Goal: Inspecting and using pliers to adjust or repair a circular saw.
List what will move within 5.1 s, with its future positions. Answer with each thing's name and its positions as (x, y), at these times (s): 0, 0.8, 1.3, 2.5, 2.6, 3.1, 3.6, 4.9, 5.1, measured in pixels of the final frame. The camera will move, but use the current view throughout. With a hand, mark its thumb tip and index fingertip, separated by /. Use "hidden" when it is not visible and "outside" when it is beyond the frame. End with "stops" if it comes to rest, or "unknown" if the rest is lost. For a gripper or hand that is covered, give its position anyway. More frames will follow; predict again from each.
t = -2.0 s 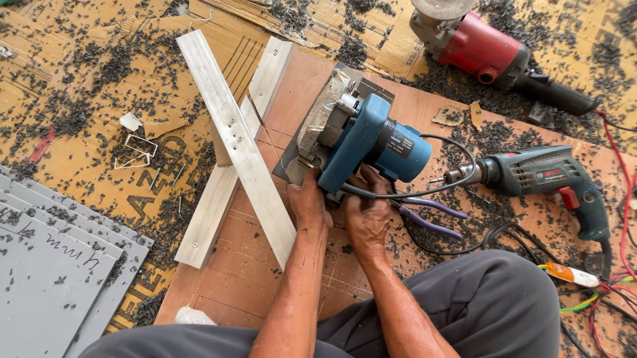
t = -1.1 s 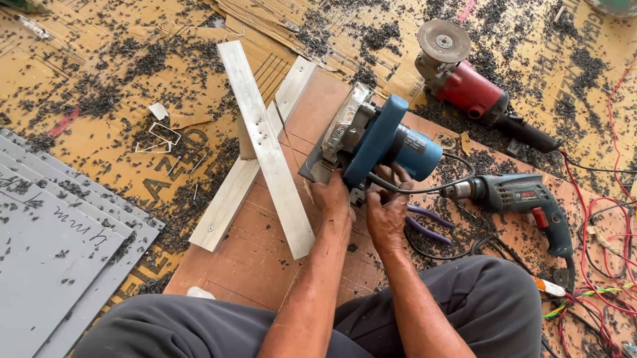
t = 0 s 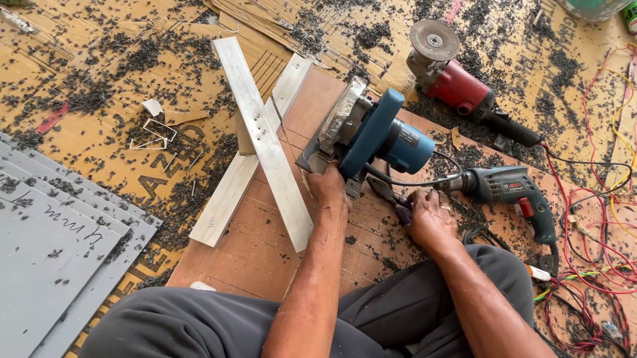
blue circular saw: (367, 134) (357, 126) (359, 125) stops
purple-handled pliers: (400, 204) (386, 210) (393, 190) (391, 185) (392, 185) (392, 185) (391, 185) (387, 186) (386, 188)
left hand: (334, 160)/(327, 165) (322, 150)/(315, 162) (325, 148)/(315, 161) (325, 149)/(315, 162) (325, 148)/(316, 162) (324, 149)/(315, 162) (325, 151)/(314, 162) (326, 151)/(318, 162) (328, 152)/(320, 162)
right hand: (407, 226)/(416, 196) (391, 223)/(385, 213) (409, 203)/(407, 199) (404, 196)/(405, 195) (404, 197)/(406, 196) (402, 196)/(404, 195) (403, 195)/(402, 192) (391, 194)/(407, 187) (389, 199)/(408, 195)

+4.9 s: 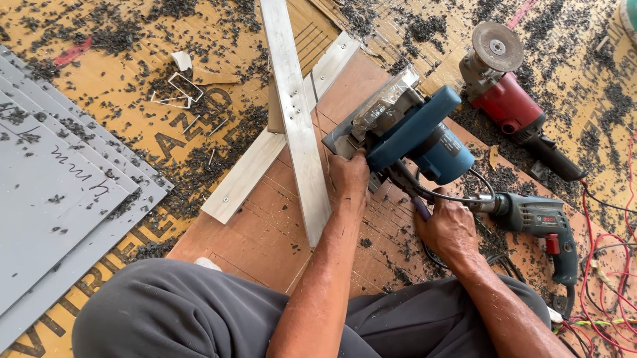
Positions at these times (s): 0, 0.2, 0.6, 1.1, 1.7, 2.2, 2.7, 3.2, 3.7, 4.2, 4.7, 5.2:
purple-handled pliers: (416, 196) (415, 198) (401, 205) (419, 199) (423, 197) (423, 196) (423, 195) (424, 197) (424, 200) (423, 200) (416, 202) (418, 212)
right hand: (418, 205)/(435, 201) (416, 210)/(435, 209) (401, 229)/(419, 221) (414, 204)/(437, 178) (422, 205)/(437, 178) (421, 205)/(436, 178) (423, 205)/(437, 179) (420, 204)/(438, 178) (419, 207)/(445, 183) (419, 207)/(445, 185) (415, 206)/(438, 199) (420, 234)/(443, 215)

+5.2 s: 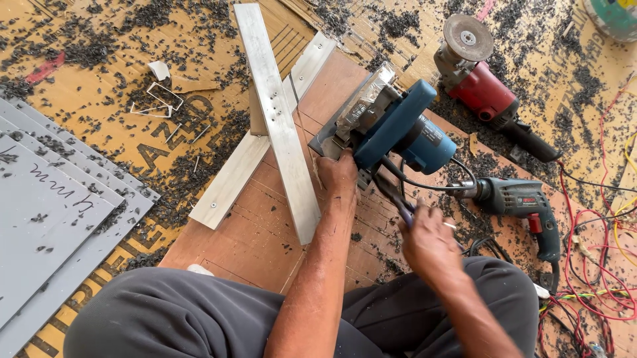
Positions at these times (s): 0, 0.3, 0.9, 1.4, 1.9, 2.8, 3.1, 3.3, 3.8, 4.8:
purple-handled pliers: (401, 203) (489, 194) (447, 144) (428, 139) (423, 140) (419, 141) (418, 140) (420, 140) stops
right hand: (404, 224)/(424, 204) (478, 225)/(472, 226) (503, 139)/(452, 122) (457, 125)/(434, 112) (454, 131)/(432, 117) (447, 126)/(444, 111) (446, 126)/(449, 113) (451, 126)/(452, 112) (458, 126)/(448, 114) (454, 129)/(446, 114)

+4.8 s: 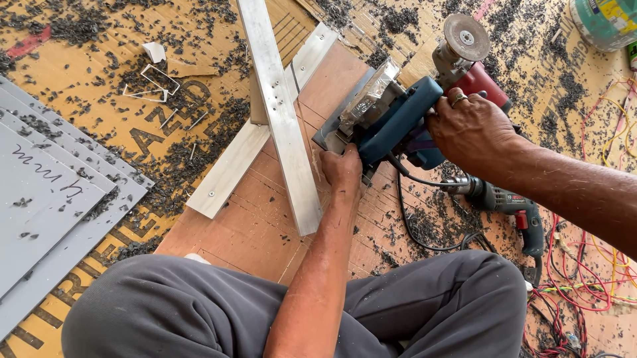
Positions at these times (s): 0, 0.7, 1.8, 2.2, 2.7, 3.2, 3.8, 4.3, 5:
blue circular saw: (388, 120) (388, 120) (387, 121) (389, 122) (387, 129) (383, 135) (385, 144) (416, 152) (447, 142)
purple-handled pliers: (421, 139) (422, 138) (421, 141) (418, 147) (473, 153) (487, 195) (386, 236) stops
left hand: (353, 146)/(338, 153) (353, 145)/(336, 153) (352, 146)/(337, 152) (352, 146)/(338, 152) (353, 147)/(333, 155) (350, 150)/(320, 156) (350, 158)/(331, 162) (370, 185)/(357, 191) (423, 65)/(413, 61)
right hand: (452, 131)/(444, 116) (452, 130)/(446, 116) (444, 131)/(457, 123) (444, 141)/(463, 150) (500, 160)/(522, 164) (477, 218)/(460, 213) (392, 243)/(400, 240) (460, 127)/(459, 127) (465, 134)/(465, 129)

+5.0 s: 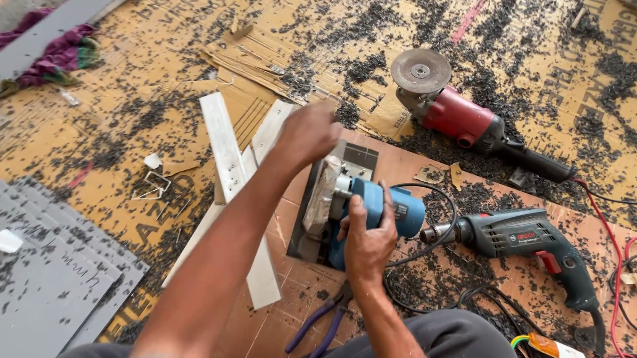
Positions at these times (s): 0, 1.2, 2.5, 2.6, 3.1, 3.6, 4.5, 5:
blue circular saw: (352, 207) (315, 193) (314, 193) (318, 192) (316, 195) (324, 203) stops
purple-handled pliers: (330, 313) (330, 313) (330, 313) (330, 313) (330, 313) (343, 296) (448, 257) (426, 202)
left hand: (335, 125)/(329, 123) (320, 128)/(299, 113) (306, 146)/(300, 127) (305, 143)/(302, 126) (301, 148)/(316, 119) (310, 156)/(318, 127) (310, 157)/(323, 119) (307, 155)/(320, 117)
right hand: (355, 199)/(385, 182) (295, 267)/(329, 212) (358, 24)/(306, 54) (352, 23)/(294, 55) (406, 89)/(383, 96) (311, 327)/(331, 299) (427, 297)/(477, 283) (416, 204)/(423, 165)

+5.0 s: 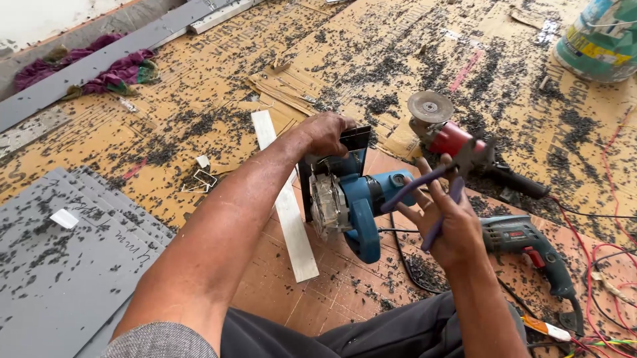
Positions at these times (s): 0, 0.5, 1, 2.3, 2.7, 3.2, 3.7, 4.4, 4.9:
purple-handled pliers: (446, 183) (417, 158) (414, 159) (327, 314) (341, 303) stops
right hand: (440, 183)/(443, 159) (410, 165)/(410, 157) (397, 166)/(400, 155) (348, 330)/(329, 298) (381, 193)/(378, 181) (394, 165)/(376, 156) (393, 167)/(374, 155) (352, 161)/(366, 157) (360, 159)/(370, 159)

